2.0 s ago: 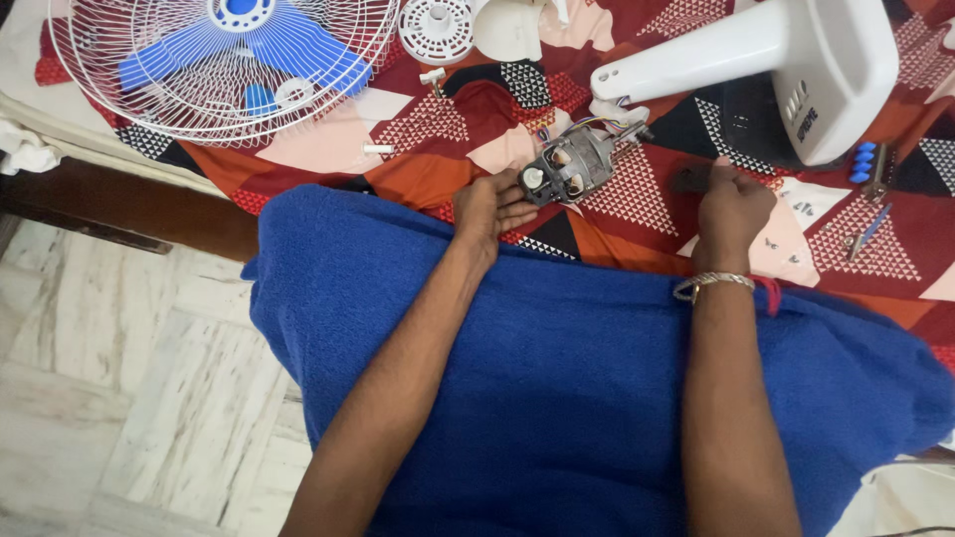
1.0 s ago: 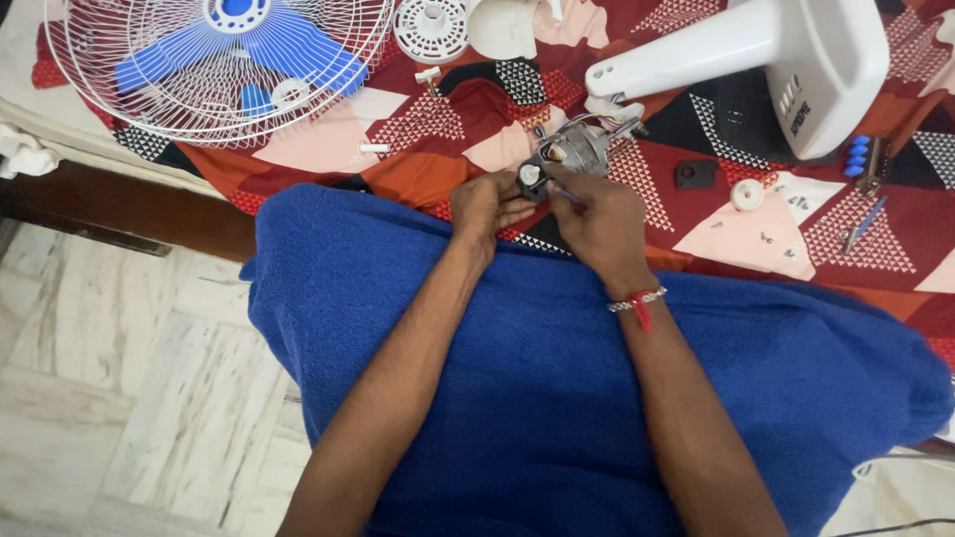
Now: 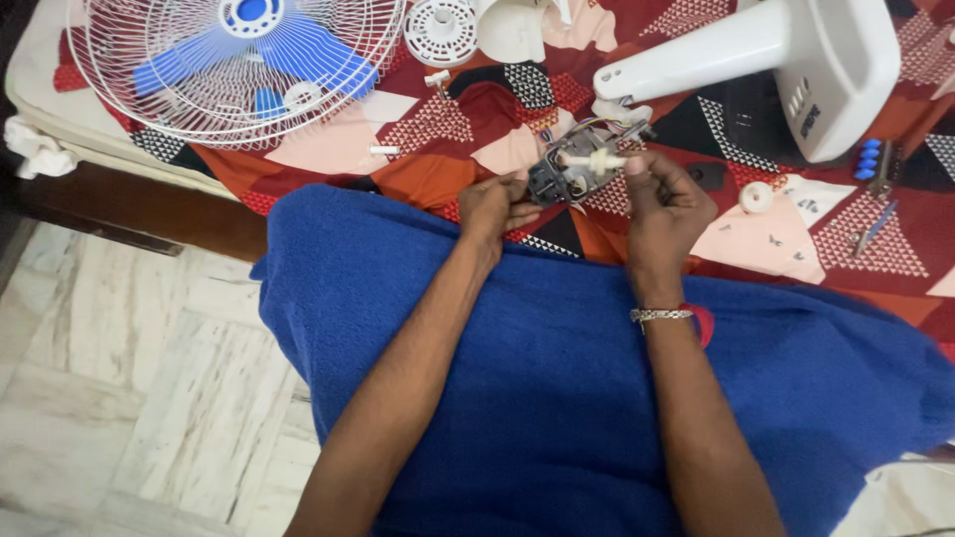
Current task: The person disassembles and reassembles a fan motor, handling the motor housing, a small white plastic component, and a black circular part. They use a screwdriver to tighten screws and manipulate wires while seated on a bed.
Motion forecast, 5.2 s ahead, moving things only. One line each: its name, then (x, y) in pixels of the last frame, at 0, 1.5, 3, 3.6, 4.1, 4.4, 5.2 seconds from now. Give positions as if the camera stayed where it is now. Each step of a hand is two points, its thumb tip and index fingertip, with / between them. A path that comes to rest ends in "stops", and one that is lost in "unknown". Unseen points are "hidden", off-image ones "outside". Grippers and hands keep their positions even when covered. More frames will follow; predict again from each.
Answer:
grey metal fan motor: (575, 166) (602, 159) (602, 159) (602, 159) (575, 165) stops
white plastic gear shaft: (598, 161) (586, 175) (694, 221) stops
blue tweezers: (661, 189) (649, 191) hidden (611, 202) (644, 211) (656, 192) (685, 147)
left hand: (523, 175)/(526, 174) (563, 169)/(564, 157) (496, 148)/(501, 155) (632, 216)/(563, 118) (518, 196)/(517, 178) (533, 186)/(539, 181) (535, 191)/(537, 182)
right hand: (632, 161)/(631, 156) (625, 174)/(621, 201) (730, 198)/(752, 200) (628, 178)/(600, 160) (620, 220)/(632, 188) (584, 230)/(577, 213) (628, 193)/(630, 187)

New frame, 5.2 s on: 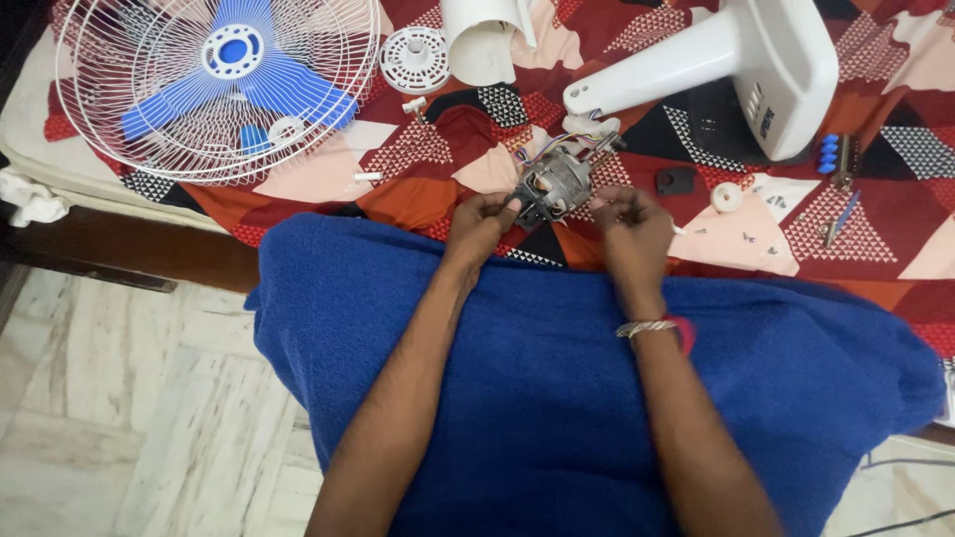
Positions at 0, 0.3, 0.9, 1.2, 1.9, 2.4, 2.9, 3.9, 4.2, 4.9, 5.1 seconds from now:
blue tweezers: (649, 158) (658, 141) (633, 146) (621, 148) hidden hidden hidden hidden (536, 221) stops
right hand: (600, 204)/(601, 199) (615, 149)/(621, 168) (587, 147)/(596, 167) (587, 144)/(594, 163) (591, 139)/(589, 164) (590, 150)/(590, 171) (593, 199)/(576, 205) (548, 234)/(548, 226) (550, 221)/(550, 209) (558, 213)/(557, 204) (558, 215)/(558, 209)

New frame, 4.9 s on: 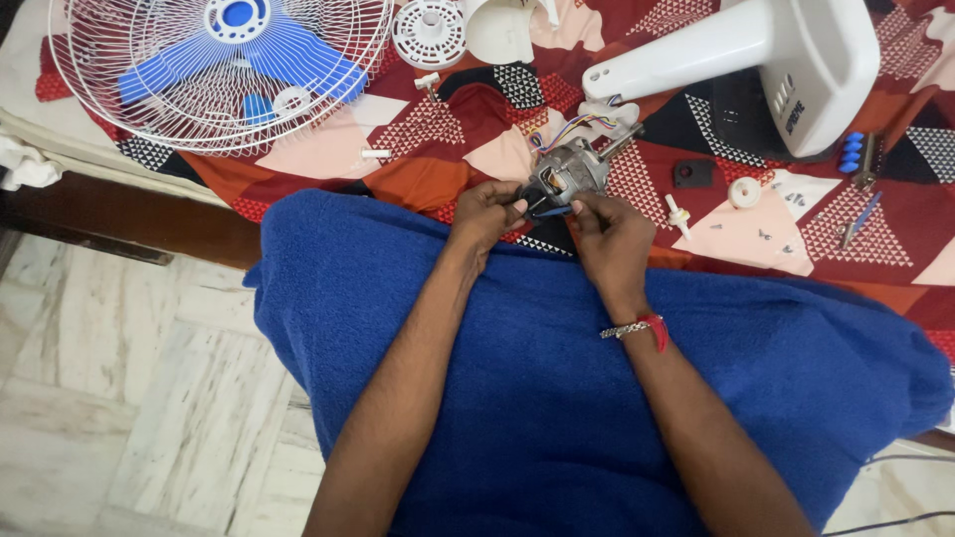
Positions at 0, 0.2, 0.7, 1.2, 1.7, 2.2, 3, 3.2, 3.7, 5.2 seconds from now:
grey metal fan motor: (567, 176) (567, 175) (569, 174) (565, 173) (566, 175) (573, 176) (612, 173) (630, 178) (605, 174) (580, 185)
blue tweezers: (554, 212) (554, 211) (553, 212) (583, 197) (583, 194) (547, 239) hidden hidden hidden hidden
left hand: (524, 204)/(526, 189) (524, 203)/(526, 189) (522, 202)/(526, 189) (519, 198)/(514, 178) (515, 188)/(514, 180) (523, 190)/(523, 181) (555, 182)/(567, 151) (568, 205)/(587, 164) (541, 170)/(552, 142) (526, 177)/(515, 153)
right hand: (576, 201)/(576, 191) (576, 203)/(575, 196) (578, 205)/(579, 200) (609, 195)/(613, 189) (615, 202)/(618, 194) (576, 243)/(570, 222) (580, 214)/(552, 196) (580, 200)/(569, 182) (579, 220)/(549, 211) (678, 238)/(691, 234)

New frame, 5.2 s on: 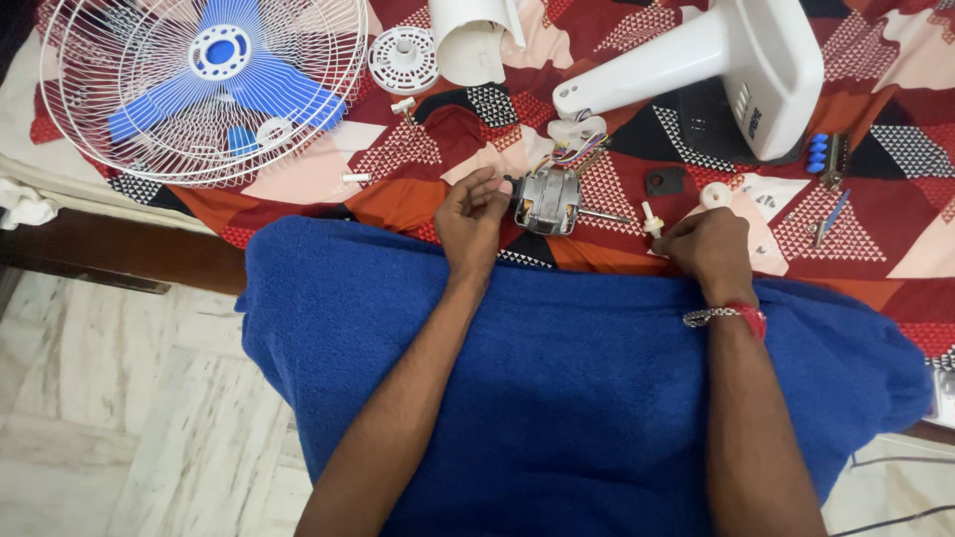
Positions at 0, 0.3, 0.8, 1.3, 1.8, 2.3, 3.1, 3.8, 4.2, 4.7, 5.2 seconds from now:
white plastic gear shaft: (652, 224) (645, 214) (548, 220) (531, 202) (531, 197) (530, 196) (526, 194) (528, 193) (528, 192) (530, 193) (496, 175)
left hand: (503, 193)/(491, 171) (503, 190)/(492, 168) (537, 207)/(540, 189) (509, 198)/(508, 179) (511, 198)/(510, 182) (512, 197)/(510, 182) (506, 198)/(505, 181) (507, 191)/(510, 181) (507, 193)/(510, 180) (507, 189)/(509, 178) (471, 174)/(475, 161)
right hand: (657, 245)/(669, 240) (659, 236)/(670, 229) (566, 249)/(574, 235) (658, 256)/(642, 199) (574, 200)/(578, 152) (545, 199)/(602, 109) (529, 206)/(606, 112) (531, 205)/(605, 111) (532, 205)/(607, 112) (642, 164)/(613, 155) (515, 235)/(527, 251)

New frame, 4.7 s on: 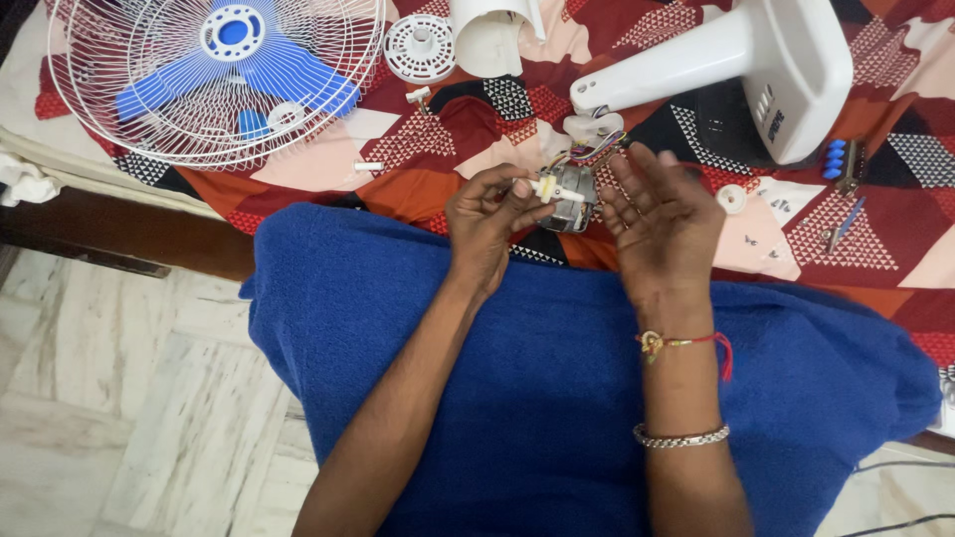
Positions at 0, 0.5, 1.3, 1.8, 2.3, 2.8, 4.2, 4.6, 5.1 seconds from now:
white plastic gear shaft: (548, 189) (513, 170) (510, 170) (517, 177) (523, 179) stops
blue tweezers: hidden (504, 223) (531, 212) (601, 202) (687, 177) (561, 181) (543, 225) stops
left hand: (524, 185)/(526, 174) (488, 168)/(491, 155) (486, 168)/(492, 156) (493, 173)/(497, 161) (499, 176)/(503, 164) (498, 176)/(499, 164) (507, 177)/(508, 166) stops
right hand: (665, 165)/(634, 154) (527, 232)/(539, 248) (538, 238)/(539, 247) (587, 231)/(599, 212) (670, 164)/(662, 153) (558, 193)/(558, 173) (540, 202)/(540, 191) (539, 205)/(538, 193) (544, 199)/(542, 186)

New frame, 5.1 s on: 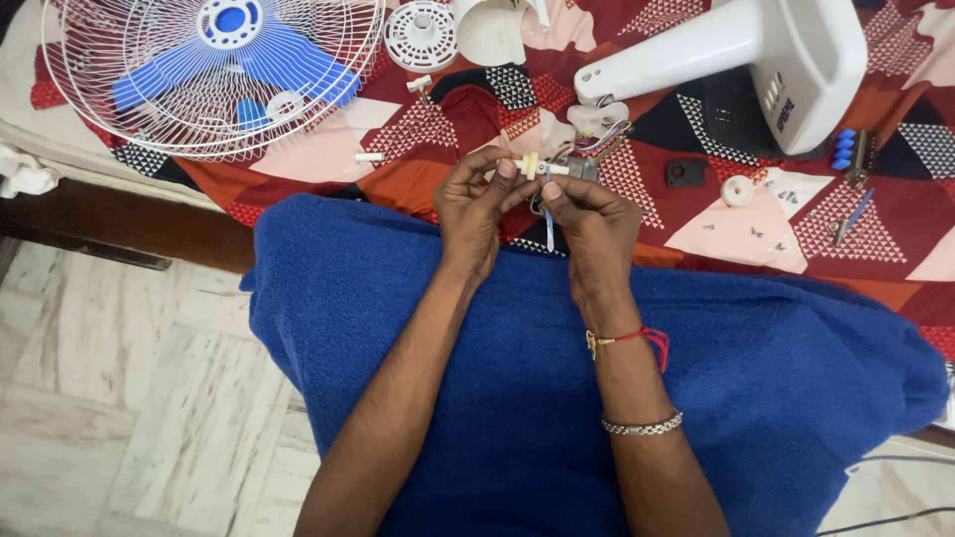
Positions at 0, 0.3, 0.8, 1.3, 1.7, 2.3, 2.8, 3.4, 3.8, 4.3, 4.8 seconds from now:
white plastic gear shaft: (530, 166) (526, 166) (528, 167) (544, 188) stops
blue tweezers: (548, 216) (547, 212) (573, 182) (556, 200) stops
left hand: (508, 165)/(508, 154) (504, 165)/(504, 153) (505, 164)/(507, 153) (528, 173)/(532, 163) (531, 175)/(533, 164) stops
right hand: (548, 188)/(546, 175) (545, 183)/(538, 184) (573, 174)/(575, 166) (561, 206)/(562, 190) (565, 203)/(561, 198) (567, 202)/(565, 201) (564, 204)/(566, 202) (576, 196)/(576, 197) (564, 207)/(570, 199) stops

